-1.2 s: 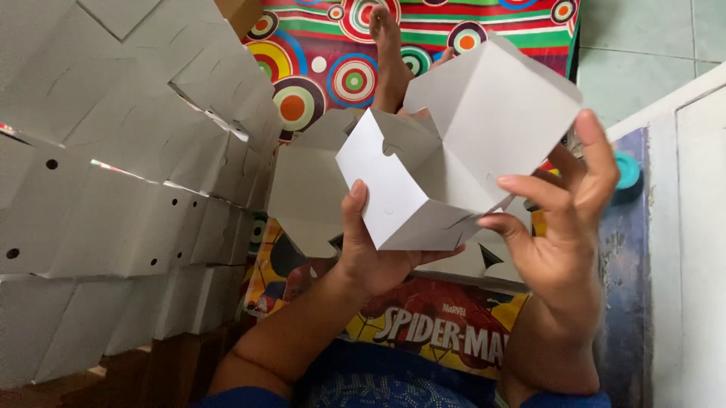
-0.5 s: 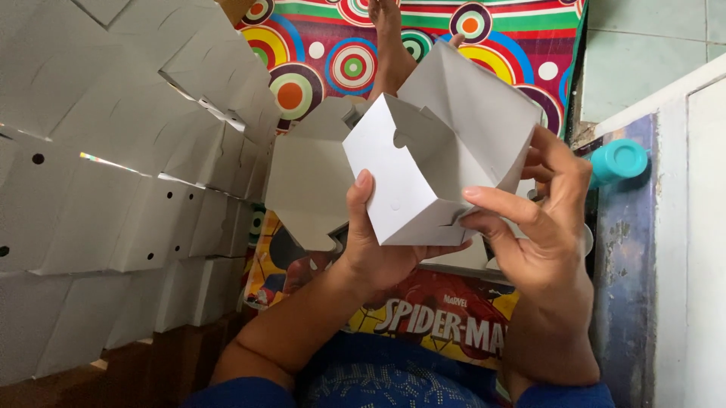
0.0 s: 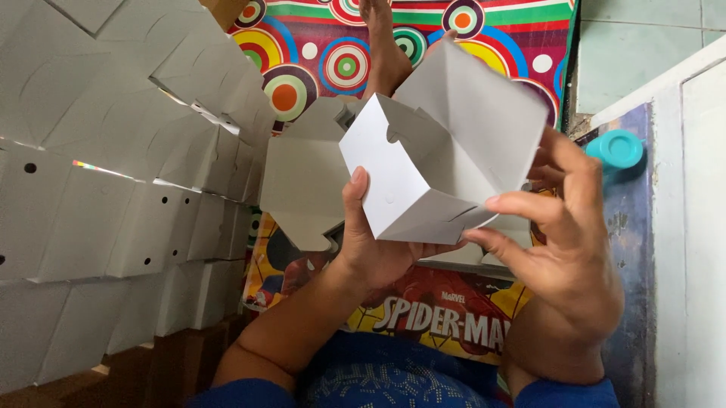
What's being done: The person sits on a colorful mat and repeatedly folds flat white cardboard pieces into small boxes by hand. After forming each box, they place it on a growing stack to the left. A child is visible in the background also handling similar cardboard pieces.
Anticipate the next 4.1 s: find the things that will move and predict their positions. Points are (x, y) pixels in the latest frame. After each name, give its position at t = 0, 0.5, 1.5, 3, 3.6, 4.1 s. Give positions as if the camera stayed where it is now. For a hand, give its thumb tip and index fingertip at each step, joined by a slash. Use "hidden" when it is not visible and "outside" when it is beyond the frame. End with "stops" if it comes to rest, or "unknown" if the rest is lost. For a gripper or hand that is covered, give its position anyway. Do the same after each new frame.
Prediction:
white cardboard box: (433, 153) (431, 155) (419, 185) (427, 214) (398, 209) (405, 175)
left hand: (360, 171)/(431, 158) (362, 175)/(431, 159) (408, 263)/(339, 150) (416, 291)/(390, 197) (377, 264)/(402, 198) (371, 210)/(341, 157)
right hand: (470, 232)/(495, 199) (453, 205)/(477, 196) (513, 241)/(531, 174) (456, 197)/(463, 174) (432, 272)/(439, 167) (415, 225)/(456, 134)

